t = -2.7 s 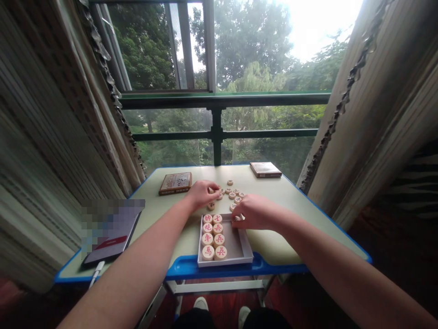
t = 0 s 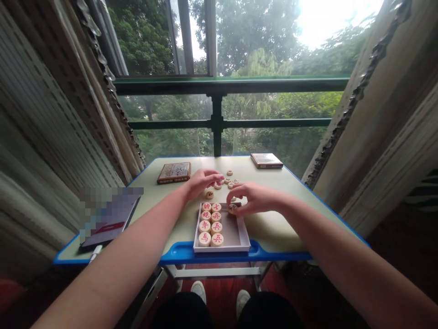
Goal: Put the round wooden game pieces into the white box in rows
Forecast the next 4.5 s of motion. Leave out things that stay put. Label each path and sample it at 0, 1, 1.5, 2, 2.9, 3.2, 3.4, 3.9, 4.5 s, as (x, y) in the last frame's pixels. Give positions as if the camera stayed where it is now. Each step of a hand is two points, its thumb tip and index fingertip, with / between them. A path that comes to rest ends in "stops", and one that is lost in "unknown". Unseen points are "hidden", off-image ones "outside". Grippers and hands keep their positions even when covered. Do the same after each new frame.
left hand: (224, 175)/(224, 180) (217, 181)/(219, 178) (221, 186)/(224, 185) (207, 178)/(214, 177) (219, 183)/(224, 177) (216, 184)/(226, 178) (219, 182)/(225, 181) (230, 174)/(229, 176) (227, 172)/(227, 176)
right hand: (236, 210)/(229, 206) (243, 185)/(238, 184) (239, 208)/(234, 201) (235, 201)/(233, 197) (227, 186)/(224, 185) (227, 186)/(225, 184) (226, 187)/(226, 184) (228, 179)/(229, 173) (232, 184)/(229, 180)

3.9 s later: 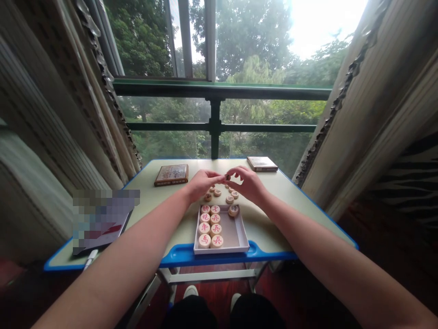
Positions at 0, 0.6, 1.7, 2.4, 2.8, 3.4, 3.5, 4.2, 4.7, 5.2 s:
round wooden piece with black character: (227, 177) (229, 182) (233, 220) stops
left hand: (228, 178)/(227, 179) (225, 176)/(226, 179) (223, 175)/(223, 181) (224, 176)/(224, 182) (223, 176)/(223, 183) (218, 185)/(222, 182) (218, 186)/(223, 180) (219, 190)/(221, 186) (224, 192)/(221, 189) (217, 185)/(219, 183)
right hand: (226, 182)/(227, 176) (231, 188)/(228, 183) (235, 225)/(232, 223) (237, 226)/(233, 222) (237, 209)/(232, 210) (237, 184)/(234, 181) (237, 185)/(234, 184) (236, 185)/(231, 182) (234, 185)/(231, 182) (233, 186)/(230, 183)

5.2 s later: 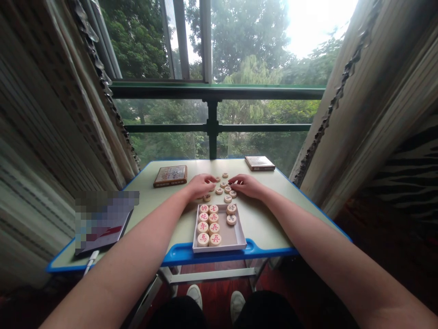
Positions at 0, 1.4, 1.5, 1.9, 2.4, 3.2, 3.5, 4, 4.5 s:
round wooden piece with black character: hidden (235, 204) (232, 210) (231, 218) stops
left hand: (215, 185)/(217, 183) (230, 195)/(230, 193) (229, 198)/(229, 195) (225, 211)/(226, 203) (224, 201)/(226, 196) (209, 181)/(214, 177) (202, 186)/(216, 178) (203, 190)/(214, 181) (206, 192)/(211, 177)
right hand: (231, 185)/(228, 182) (233, 210)/(231, 204) (233, 217)/(230, 210) (231, 223)/(227, 215) (232, 221)/(228, 216) (234, 182)/(230, 180) (233, 188)/(231, 184) (232, 185)/(228, 183) (232, 188)/(226, 184)

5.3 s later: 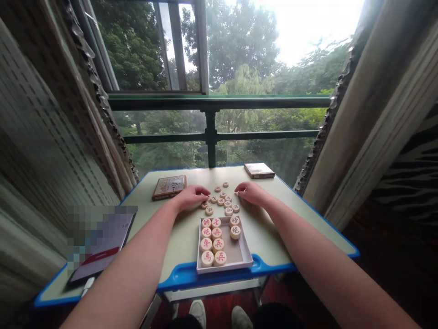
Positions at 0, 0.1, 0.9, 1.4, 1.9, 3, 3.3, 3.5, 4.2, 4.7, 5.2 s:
round wooden piece with black character: hidden hidden hidden hidden hidden hidden (213, 200) (215, 194) (228, 198) (235, 237) (234, 247)
left hand: (210, 198)/(210, 195) (210, 199)/(210, 195) (205, 201)/(210, 193) (212, 200)/(210, 194) (212, 212)/(213, 206) (215, 211)/(212, 206) (215, 204)/(214, 201) (215, 196)/(215, 193) (228, 205)/(227, 195) (233, 213)/(233, 211) (231, 212)/(227, 213)
right hand: (239, 193)/(234, 192) (239, 192)/(235, 192) (231, 196)/(227, 193) (231, 197)/(228, 196) (234, 195)/(229, 196) (226, 195)/(222, 194) (212, 204)/(213, 203) (214, 197)/(214, 194) (230, 203)/(227, 194) (237, 246)/(234, 234) (234, 258)/(230, 246)

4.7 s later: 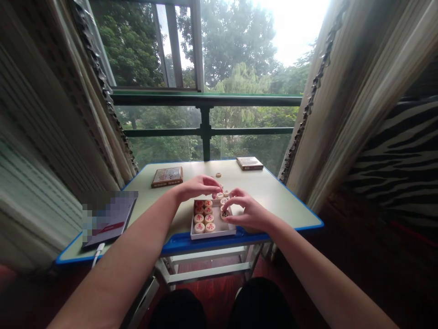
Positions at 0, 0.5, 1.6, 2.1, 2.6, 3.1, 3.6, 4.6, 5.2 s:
round wooden piece with black character: hidden hidden hidden hidden hidden (217, 188) (217, 180) (222, 176) (228, 202)
left hand: (222, 192)/(223, 192) (220, 191)/(218, 195) (220, 184)/(217, 189) (218, 182)/(216, 189) (210, 184)/(211, 183) (214, 190)/(215, 187) (218, 183)/(215, 178) (221, 183)/(222, 175) (228, 207)/(228, 199)
right hand: (225, 218)/(223, 210) (222, 227)/(219, 219) (223, 224)/(221, 220) (223, 222)/(220, 220) (227, 194)/(222, 194) (222, 189)/(218, 189) (219, 183)/(218, 178) (223, 180)/(223, 176) (229, 207)/(228, 199)

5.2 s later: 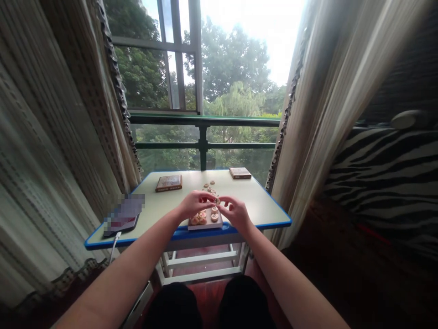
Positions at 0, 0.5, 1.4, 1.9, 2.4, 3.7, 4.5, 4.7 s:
round wooden piece with black character: (218, 202) (217, 207) (214, 213) stops
left hand: (217, 205)/(217, 199) (215, 211)/(214, 207) (188, 196)/(185, 200) (188, 196)/(191, 193) (192, 200)/(196, 196) (184, 202)/(193, 194) (196, 210)/(199, 199) (195, 220)/(198, 216)
right hand: (218, 205)/(218, 199) (217, 211)/(217, 208) (216, 216)/(217, 212) (223, 202)/(220, 200) (224, 198)/(218, 194) stops

